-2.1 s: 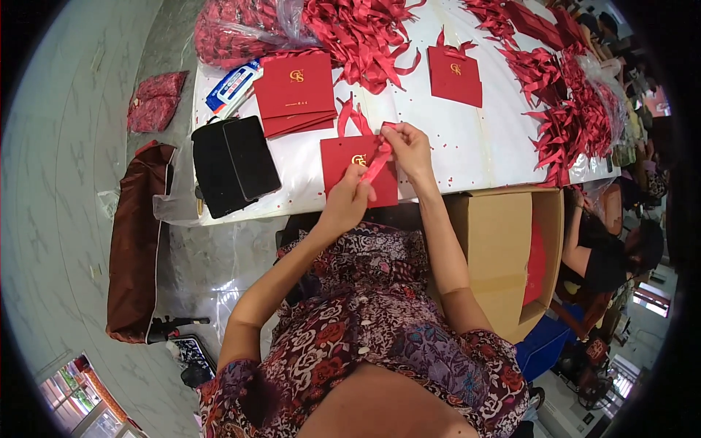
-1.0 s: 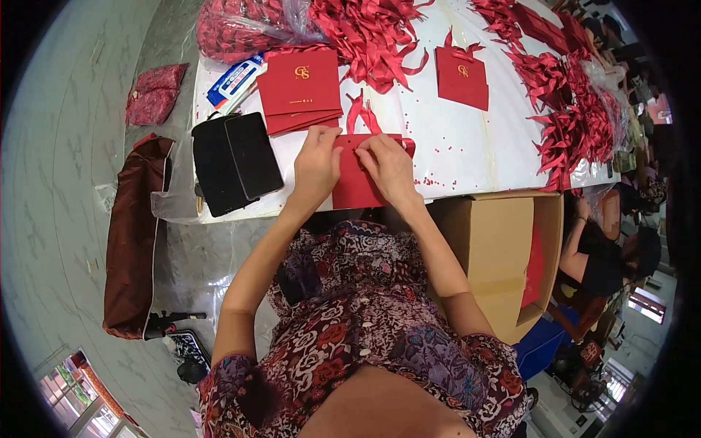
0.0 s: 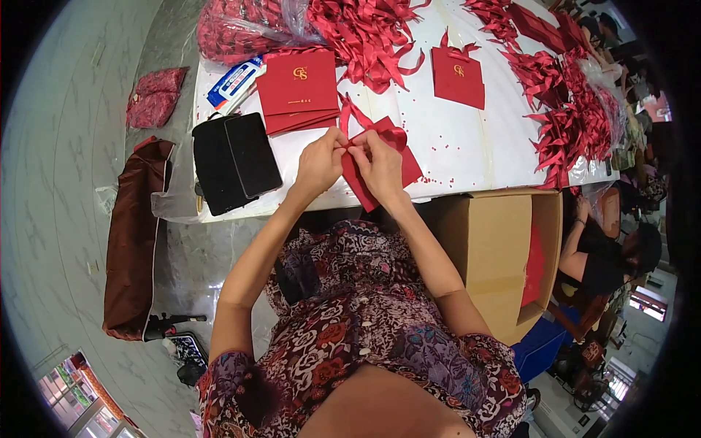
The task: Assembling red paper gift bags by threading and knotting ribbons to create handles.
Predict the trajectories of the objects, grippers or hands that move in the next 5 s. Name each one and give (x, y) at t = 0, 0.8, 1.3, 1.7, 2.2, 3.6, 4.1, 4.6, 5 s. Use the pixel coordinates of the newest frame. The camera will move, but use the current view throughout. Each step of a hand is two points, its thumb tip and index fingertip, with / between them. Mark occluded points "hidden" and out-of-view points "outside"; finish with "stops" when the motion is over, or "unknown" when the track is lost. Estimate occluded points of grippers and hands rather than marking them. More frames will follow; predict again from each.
red paper gift bag: (379, 164) (375, 183) (368, 191) (365, 191) (364, 194) (373, 173) (401, 113) (469, 74) (461, 76)
red satin ribbon: (394, 138) (374, 161) (391, 185) (372, 183) (369, 184) (382, 143) (397, 78) (471, 49) (459, 51)
left hand: (339, 149)/(340, 142) (354, 158)/(350, 151) (357, 168)/(358, 164) (348, 159)/(345, 154) (353, 144)/(341, 142) (362, 171)/(355, 151) (361, 129)/(350, 111) (310, 118)/(306, 97) (312, 123)/(303, 89)
right hand: (353, 149)/(360, 146) (366, 144)/(370, 146) (358, 158)/(360, 163) (360, 125)/(363, 128) (361, 129)/(372, 130) (406, 108)/(403, 107) (424, 133)/(416, 129) (485, 92)/(478, 96) (474, 87)/(475, 93)

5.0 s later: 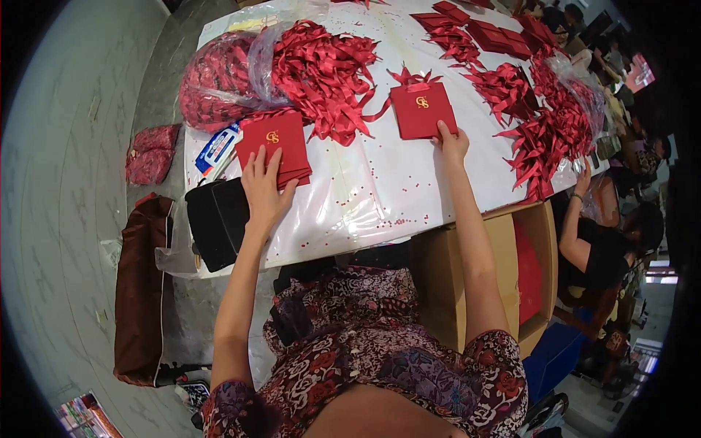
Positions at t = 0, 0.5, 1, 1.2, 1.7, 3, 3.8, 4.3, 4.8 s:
red paper gift bag: (273, 145) (280, 159) (326, 213) (330, 216) (328, 219) (336, 225) (331, 226) (331, 233) (325, 233)
red satin ribbon: hidden hidden hidden (362, 128) (342, 164) (357, 198) (356, 200) (375, 228) (365, 219)
left hand: (290, 181)/(277, 151) (287, 191)/(291, 167) (320, 243)/(335, 226) (331, 248)/(342, 230) (348, 199)/(350, 194) (337, 202)/(332, 189) (337, 204)/(340, 193) (336, 209)/(341, 198) (347, 213)/(345, 205)
right hand: (439, 118)/(441, 123) (429, 118)/(451, 122) (372, 135)/(377, 135) (375, 139)/(379, 140) (359, 200)/(360, 197) (349, 199)/(354, 196) (348, 200)/(353, 197) (349, 194)/(350, 193) (344, 184)/(346, 189)

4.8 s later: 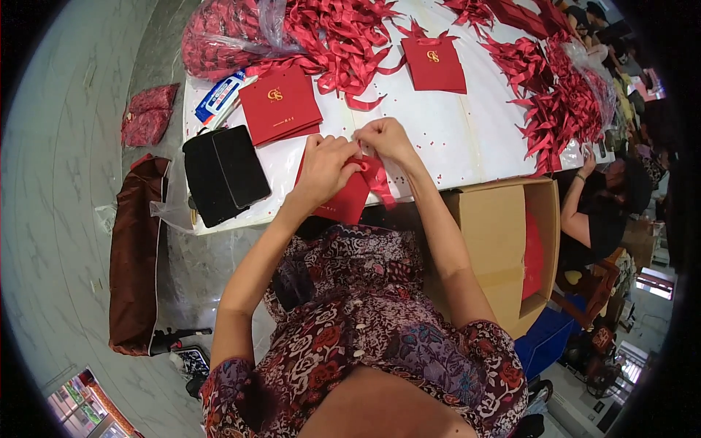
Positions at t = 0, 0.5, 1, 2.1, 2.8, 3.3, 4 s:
red paper gift bag: (334, 186) (334, 185) (345, 186) (356, 185) (351, 196) (347, 195) (340, 200)
red satin ribbon: (376, 175) (362, 182) (369, 176) (339, 159) (354, 189) (354, 187) (346, 182)
left hand: (359, 166)/(357, 158) (342, 156)/(333, 147) (322, 173)/(311, 153) (323, 169)/(325, 161) (336, 171)/(332, 163) (337, 168)/(335, 162) (329, 150)/(321, 148)
right hand: (355, 137)/(357, 144) (389, 145)/(403, 151) (369, 151)/(376, 148) (335, 170)/(342, 172) (345, 155)/(348, 155) (338, 138)/(340, 144) (350, 142)/(360, 142)

